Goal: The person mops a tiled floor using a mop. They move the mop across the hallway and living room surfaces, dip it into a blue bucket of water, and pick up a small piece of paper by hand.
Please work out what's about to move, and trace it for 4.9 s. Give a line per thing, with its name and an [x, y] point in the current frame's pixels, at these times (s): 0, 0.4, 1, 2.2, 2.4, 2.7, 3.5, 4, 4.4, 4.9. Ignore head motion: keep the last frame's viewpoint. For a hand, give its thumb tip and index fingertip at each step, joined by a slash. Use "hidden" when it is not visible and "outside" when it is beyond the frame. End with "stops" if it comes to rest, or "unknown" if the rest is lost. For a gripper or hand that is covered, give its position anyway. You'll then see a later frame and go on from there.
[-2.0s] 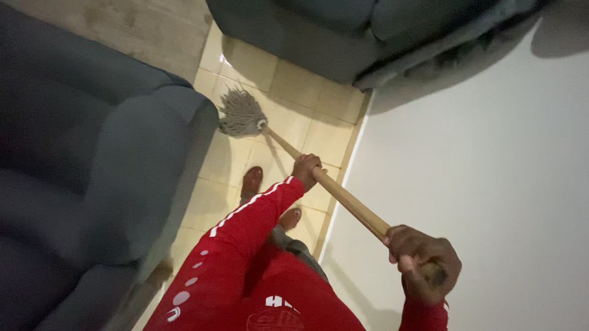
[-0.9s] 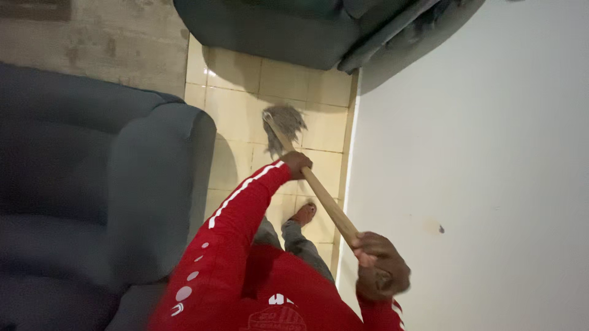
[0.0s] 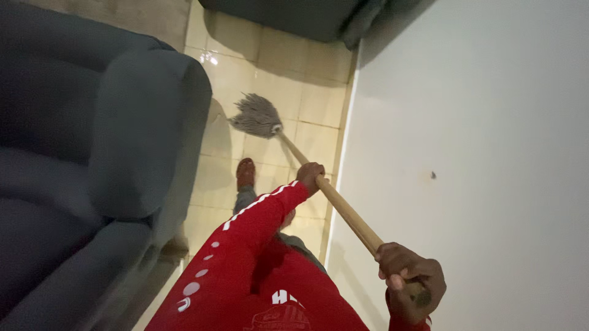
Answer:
string mop with wooden handle: [298, 154] [318, 200] [241, 170] [299, 259] [274, 235] [225, 218] [289, 297] [289, 307] [234, 288] outside
left hand: [329, 180]/[323, 175] [336, 227]/[336, 220] [274, 189]/[271, 184] [322, 270]/[324, 268] [293, 237]/[300, 235] [251, 222]/[254, 219] [325, 295]/[327, 294] [315, 323]/[321, 326] [266, 279]/[269, 283] [272, 308]/[271, 309]
right hand: [392, 272]/[405, 271] [376, 327]/outside [278, 308]/[285, 316] outside outside outside outside outside outside outside

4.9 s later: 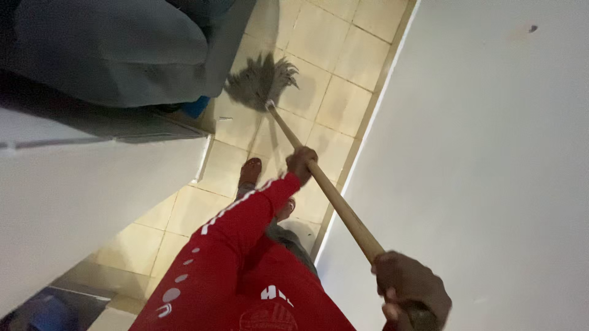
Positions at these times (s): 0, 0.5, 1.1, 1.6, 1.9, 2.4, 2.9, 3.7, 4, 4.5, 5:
string mop with wooden handle: [294, 140] [325, 155] [331, 149] [331, 110] [318, 91] [306, 98] [313, 107] [317, 141] [324, 172] [318, 210] [247, 260]
small thin white piece: [225, 119] [225, 119] [225, 119] [225, 119] [225, 119] [225, 119] [240, 122] [274, 131] [279, 149] [262, 197] [171, 237]
left hand: [313, 162]/[313, 161] [332, 169]/[335, 152] [257, 173]/[257, 161] [246, 159]/[248, 153] [240, 141]/[244, 135] [236, 127]/[237, 122] [244, 120]/[243, 117] [271, 128]/[273, 126] [272, 147]/[273, 139] [249, 198]/[249, 190] [159, 243]/[159, 236]
right hand: [382, 286]/[389, 281] [380, 201]/[375, 215] [341, 132]/[346, 139] [345, 92]/[348, 96] [328, 71]/[335, 74] [313, 83]/[319, 86] [323, 97]/[330, 101] [322, 148]/[325, 145] [337, 198]/[342, 198] [326, 212]/[332, 216] [262, 246]/[270, 250]

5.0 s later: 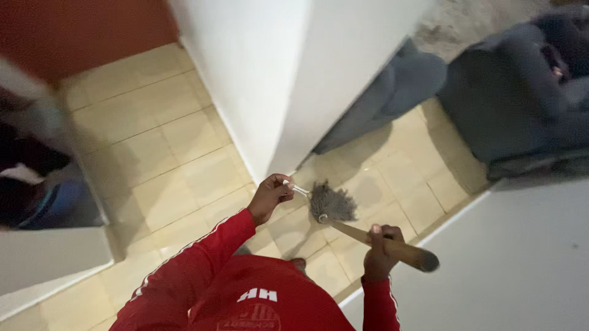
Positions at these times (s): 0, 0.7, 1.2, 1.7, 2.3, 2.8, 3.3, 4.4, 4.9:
string mop with wooden handle: [353, 233] [250, 211] [220, 214] [145, 191] [132, 177] [101, 148] [49, 129] outside outside
small thin white piece: [297, 188] [192, 181] [158, 236] [84, 230] [47, 209] [13, 191] outside outside outside
left hand: [289, 185]/[289, 182] [187, 180]/[187, 178] [151, 237]/[151, 234] [79, 236]/[79, 234] [45, 214]/[46, 213] [6, 198]/[11, 197] outside outside outside
right hand: [377, 228]/[378, 235] [258, 175]/[264, 178] [223, 166]/[240, 173] [153, 147]/[169, 151] [142, 148]/[150, 149] [80, 113]/[88, 111] [18, 109]/[31, 106] outside outside

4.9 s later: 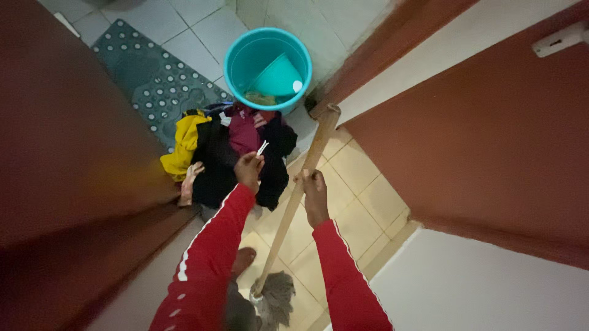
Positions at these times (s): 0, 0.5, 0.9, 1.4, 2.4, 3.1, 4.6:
string mop with wooden handle: [288, 216] [294, 194] [296, 192] [305, 205] [314, 251] [343, 219] [324, 118]
small thin white piece: [262, 148] [262, 119] [264, 107] hidden hidden hidden hidden
left hand: [259, 155]/[256, 151] [261, 124]/[258, 120] [261, 114]/[259, 105] [263, 177]/[260, 165] [261, 180]/[258, 170] [254, 212]/[251, 193] [245, 108]/[238, 99]
right hand: [306, 171]/[301, 173] [309, 155]/[305, 155] [309, 156]/[306, 157] [317, 175]/[313, 177] [336, 205]/[336, 214] [366, 209]/[367, 219] [346, 97]/[352, 104]

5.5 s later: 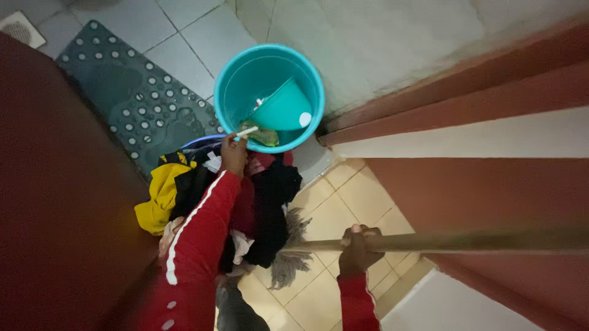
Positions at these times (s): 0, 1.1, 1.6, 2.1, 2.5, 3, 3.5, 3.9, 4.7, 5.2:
string mop with wooden handle: [331, 246] outside outside outside outside outside outside outside outside outside
left hand: [245, 140]/[238, 136] outside outside outside/[338, 327] outside outside outside outside outside outside
right hand: [354, 227]/[362, 235] outside outside outside outside outside outside outside unknown

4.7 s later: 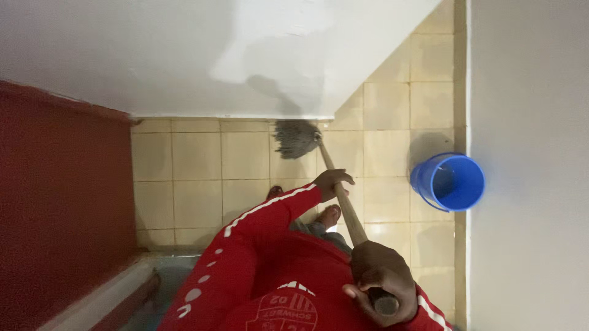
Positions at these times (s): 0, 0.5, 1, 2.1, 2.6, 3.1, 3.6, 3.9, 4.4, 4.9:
string mop with wooden handle: [329, 163] [323, 164] [252, 160] [435, 187] [462, 158] [480, 202] [480, 221] [482, 178] [462, 132] [466, 239]
left hand: [347, 192]/[352, 180] [347, 196]/[336, 195] [271, 177]/[263, 177] [397, 207]/[405, 196] [408, 182]/[428, 177] [411, 236]/[413, 240] [396, 244]/[398, 244] [414, 220]/[407, 209] [401, 158]/[405, 154] [391, 242]/[394, 237]
right hand: [342, 287]/[363, 288] [375, 273]/[394, 283] [311, 227]/[316, 229] [416, 277]/[426, 286] [439, 222]/[451, 224] [561, 291]/[560, 305] [572, 256]/[574, 281] [570, 274]/[568, 286] [475, 214]/[475, 225] outside

